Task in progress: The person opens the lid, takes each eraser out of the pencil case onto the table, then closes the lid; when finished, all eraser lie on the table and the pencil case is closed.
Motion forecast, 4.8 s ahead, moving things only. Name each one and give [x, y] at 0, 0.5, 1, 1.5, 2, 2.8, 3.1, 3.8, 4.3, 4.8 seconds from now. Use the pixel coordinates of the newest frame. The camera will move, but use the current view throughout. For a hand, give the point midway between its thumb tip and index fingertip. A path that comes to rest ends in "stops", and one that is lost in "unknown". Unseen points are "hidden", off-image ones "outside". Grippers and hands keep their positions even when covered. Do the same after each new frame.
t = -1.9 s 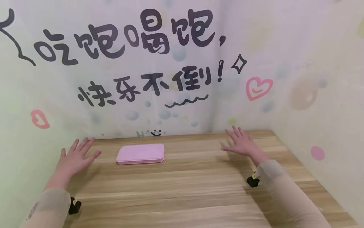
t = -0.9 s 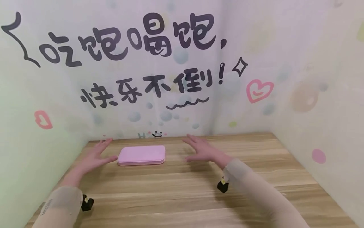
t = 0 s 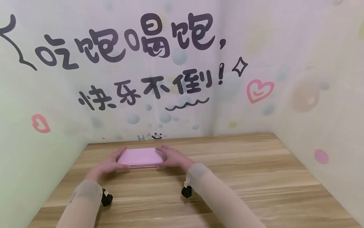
right hand: [156, 157] [155, 158] [154, 159] [154, 160] [152, 160] [142, 161] stops

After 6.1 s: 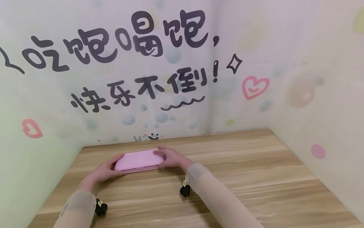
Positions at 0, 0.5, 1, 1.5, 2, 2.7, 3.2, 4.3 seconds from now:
pink pencil case: [139, 161] [140, 162] [142, 165] [144, 168] [146, 167] [147, 165] [148, 165] hidden
left hand: [125, 163] [126, 163] [124, 165] [124, 169] [125, 170] [126, 169] [127, 173] unknown
right hand: [156, 159] [157, 160] [159, 161] [162, 161] [167, 152] [170, 147] [170, 150] [158, 160]

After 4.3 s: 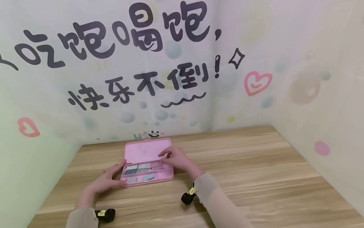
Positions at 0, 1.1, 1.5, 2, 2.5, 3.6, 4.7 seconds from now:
light blue eraser: [148, 177] [148, 177] [148, 177] [147, 177] [146, 174] [171, 162] [184, 152]
right hand: [159, 158] [149, 175] [148, 176] [148, 177] [146, 174] [168, 161] [182, 153]

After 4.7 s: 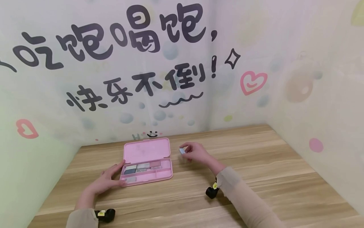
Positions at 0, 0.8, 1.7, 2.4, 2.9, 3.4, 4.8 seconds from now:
light blue eraser: [182, 151] [187, 152] [188, 154] [188, 155] [189, 155] hidden [189, 157]
right hand: [180, 152] [184, 153] [185, 155] [185, 156] [185, 157] [176, 153] [130, 179]

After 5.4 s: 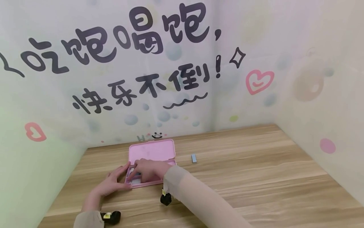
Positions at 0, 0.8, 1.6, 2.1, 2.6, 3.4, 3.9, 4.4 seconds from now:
grayish white eraser: [136, 181] [136, 181] [143, 169] [155, 162] [170, 156] [192, 153] [199, 152] [202, 153]
right hand: [135, 181] [135, 182] [143, 169] [154, 162] [169, 157] [191, 153] [199, 153] [202, 154]

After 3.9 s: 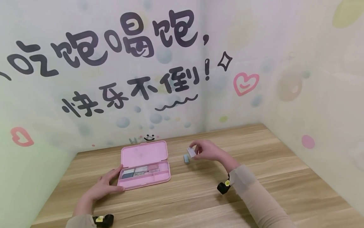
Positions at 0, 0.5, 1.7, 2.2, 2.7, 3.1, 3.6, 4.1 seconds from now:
right hand: [191, 153] [194, 153] [194, 157] [194, 157] [194, 158] [194, 158] [195, 157] [180, 154]

